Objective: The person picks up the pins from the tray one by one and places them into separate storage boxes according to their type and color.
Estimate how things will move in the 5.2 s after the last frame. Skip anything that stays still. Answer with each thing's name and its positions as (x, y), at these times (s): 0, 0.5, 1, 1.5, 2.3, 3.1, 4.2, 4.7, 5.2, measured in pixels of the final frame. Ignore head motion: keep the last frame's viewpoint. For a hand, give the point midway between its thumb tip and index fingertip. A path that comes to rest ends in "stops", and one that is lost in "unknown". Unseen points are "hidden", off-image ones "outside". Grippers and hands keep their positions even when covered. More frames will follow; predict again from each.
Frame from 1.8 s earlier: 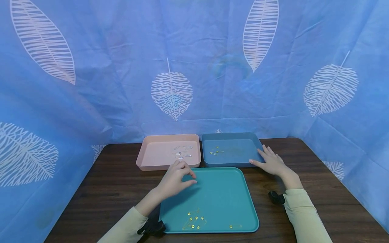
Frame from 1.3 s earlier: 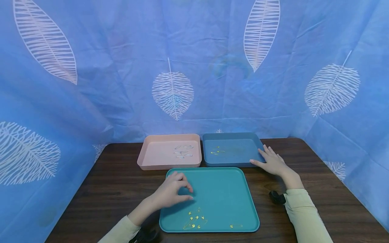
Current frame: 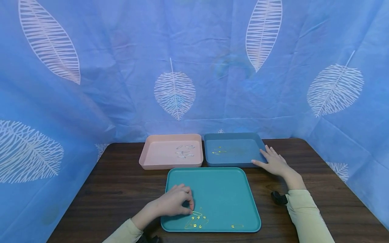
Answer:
gold safety pin: (197, 213) (198, 212) (201, 201) (204, 189) (217, 171) (225, 156) (229, 144) hidden hidden
left hand: (196, 213) (196, 212) (199, 202) (203, 190) (216, 170) (225, 156) (231, 145) stops

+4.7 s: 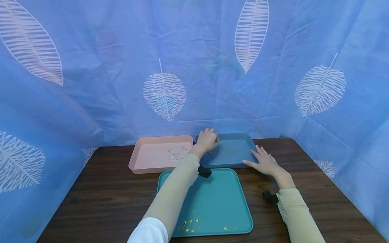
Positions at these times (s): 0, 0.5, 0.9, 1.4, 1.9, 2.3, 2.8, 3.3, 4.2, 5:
left hand: (221, 143) (221, 143) (221, 144) (221, 144) (217, 148) (211, 155) (201, 166) (195, 180) (199, 209) (197, 215)

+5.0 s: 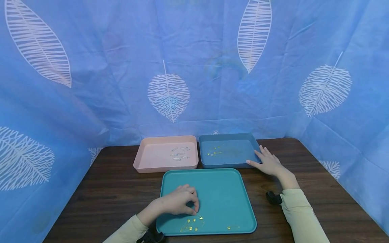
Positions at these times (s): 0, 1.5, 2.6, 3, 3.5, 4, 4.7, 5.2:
gold safety pin: (198, 215) (207, 196) (226, 171) (228, 162) (228, 153) (229, 148) (227, 144) (228, 145)
left hand: (200, 214) (208, 197) (227, 172) (230, 164) (231, 155) (231, 149) (230, 144) (231, 144)

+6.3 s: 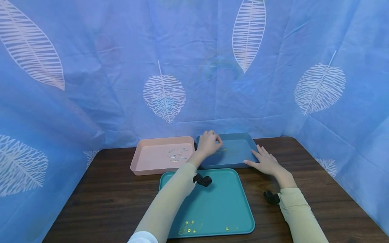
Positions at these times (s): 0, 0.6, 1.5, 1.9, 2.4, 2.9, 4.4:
left hand: (226, 144) (221, 152) (205, 170) (198, 182) (192, 201) (191, 220) (187, 219)

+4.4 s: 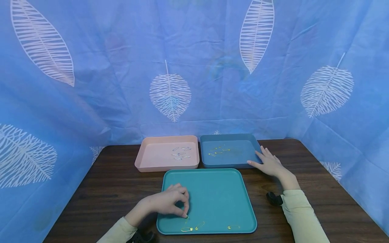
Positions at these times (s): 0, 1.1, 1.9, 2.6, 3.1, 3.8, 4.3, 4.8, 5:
gold safety pin: (187, 217) (206, 189) (218, 169) (229, 153) (235, 146) (236, 141) (236, 139) (234, 140) hidden
left hand: (190, 216) (209, 189) (221, 169) (232, 154) (239, 146) (239, 140) stops

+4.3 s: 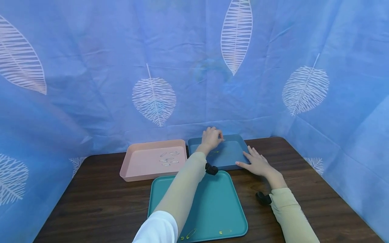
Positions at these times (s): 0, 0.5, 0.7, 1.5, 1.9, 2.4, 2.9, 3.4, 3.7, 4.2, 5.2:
left hand: (227, 140) (225, 140) (224, 140) (222, 143) (217, 145) (206, 150) (192, 163) (186, 175) (183, 186) (181, 208) (178, 224)

